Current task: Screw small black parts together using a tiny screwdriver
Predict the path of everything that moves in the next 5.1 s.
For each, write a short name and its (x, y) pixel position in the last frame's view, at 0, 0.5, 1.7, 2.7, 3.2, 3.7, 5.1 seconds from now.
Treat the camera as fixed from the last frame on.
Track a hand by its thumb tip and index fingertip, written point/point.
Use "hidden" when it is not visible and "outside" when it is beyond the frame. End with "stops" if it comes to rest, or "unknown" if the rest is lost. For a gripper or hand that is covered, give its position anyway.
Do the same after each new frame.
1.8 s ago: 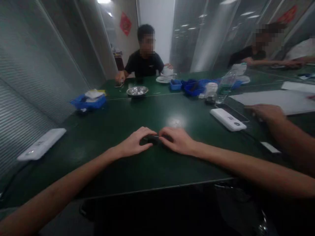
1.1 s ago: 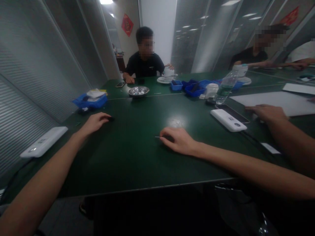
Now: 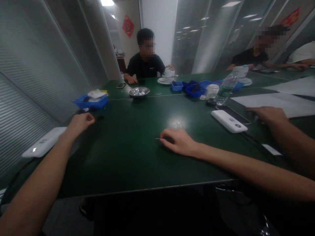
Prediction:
small black plastic part: (100, 119) (100, 119) (102, 118) hidden hidden hidden (148, 142)
left hand: (94, 122)/(92, 120) (96, 117)/(93, 115) (103, 117)/(100, 115) (104, 120)/(102, 121) (102, 120)/(102, 118) (103, 118)/(102, 119) (151, 146)/(152, 143)

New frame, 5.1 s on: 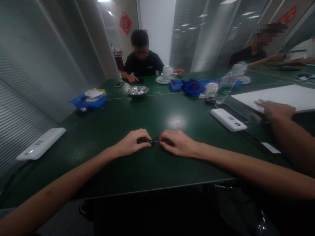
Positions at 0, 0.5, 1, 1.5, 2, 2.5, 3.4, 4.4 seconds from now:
tiny screwdriver: (162, 142) (162, 143) (161, 143) (160, 144) (166, 137) stops
small black plastic part: (147, 142) (148, 142) (147, 143) (150, 144) (147, 140) (128, 125) (108, 120) (108, 120)
left hand: (151, 146)/(152, 143) (151, 146)/(152, 144) (151, 146)/(152, 144) (155, 149)/(154, 146) (150, 144)/(152, 139) (128, 129)/(131, 124) (101, 120)/(99, 119) (109, 119)/(108, 117)
right hand: (163, 145)/(161, 143) (163, 147)/(161, 144) (162, 147)/(160, 144) (160, 147)/(158, 144) (164, 139)/(163, 137) stops

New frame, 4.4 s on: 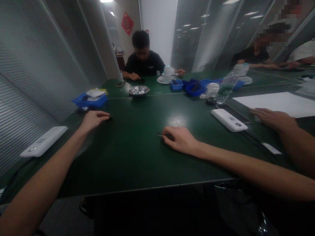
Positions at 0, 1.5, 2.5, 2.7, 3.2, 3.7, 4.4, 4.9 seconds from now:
tiny screwdriver: (167, 136) (167, 137) (167, 137) (167, 137) (167, 137) (162, 138) (162, 140) (160, 141)
small black plastic part: (109, 119) (109, 119) (109, 119) (109, 119) (113, 120) (146, 136) (147, 138) (149, 141)
left hand: (110, 118)/(109, 116) (109, 119)/(110, 120) (101, 111)/(101, 114) (99, 115)/(103, 109) (117, 121)/(117, 119) (148, 139)/(150, 136) (149, 141)/(151, 139) (152, 144)/(152, 142)
right hand: (165, 138)/(165, 136) (165, 139)/(165, 137) (165, 139)/(165, 137) (165, 139)/(164, 137) (165, 139)/(164, 137) (162, 142)/(160, 138) (162, 143)/(160, 140) (160, 144)/(158, 142)

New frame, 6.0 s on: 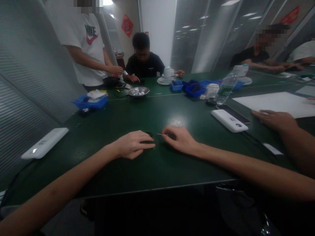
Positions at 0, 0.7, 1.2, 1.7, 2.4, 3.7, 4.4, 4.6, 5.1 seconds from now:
small black plastic part: (149, 135) (142, 127) (121, 119) (111, 118) stops
left hand: (142, 148)/(155, 147) (133, 128)/(135, 127) (124, 124)/(126, 122) (106, 112)/(105, 111) (106, 115)/(105, 113) (109, 118)/(109, 116) (107, 119)/(111, 117) stops

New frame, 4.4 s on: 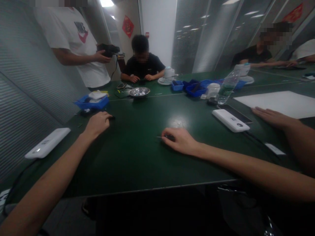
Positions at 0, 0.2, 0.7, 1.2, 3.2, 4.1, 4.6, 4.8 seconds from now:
small black plastic part: (112, 118) (112, 118) (112, 118) (108, 118) (105, 120) stops

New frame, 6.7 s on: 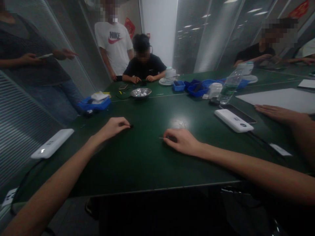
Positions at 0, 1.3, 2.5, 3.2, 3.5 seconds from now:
small black plastic part: (130, 126) (154, 142) (155, 142) (108, 120) (107, 120)
tiny green circuit board: hidden (153, 142) (147, 142) (144, 145) (144, 145)
left hand: (129, 128)/(129, 127) (156, 146)/(157, 144) (155, 148)/(160, 140) (109, 122)/(108, 120) (101, 113)/(104, 110)

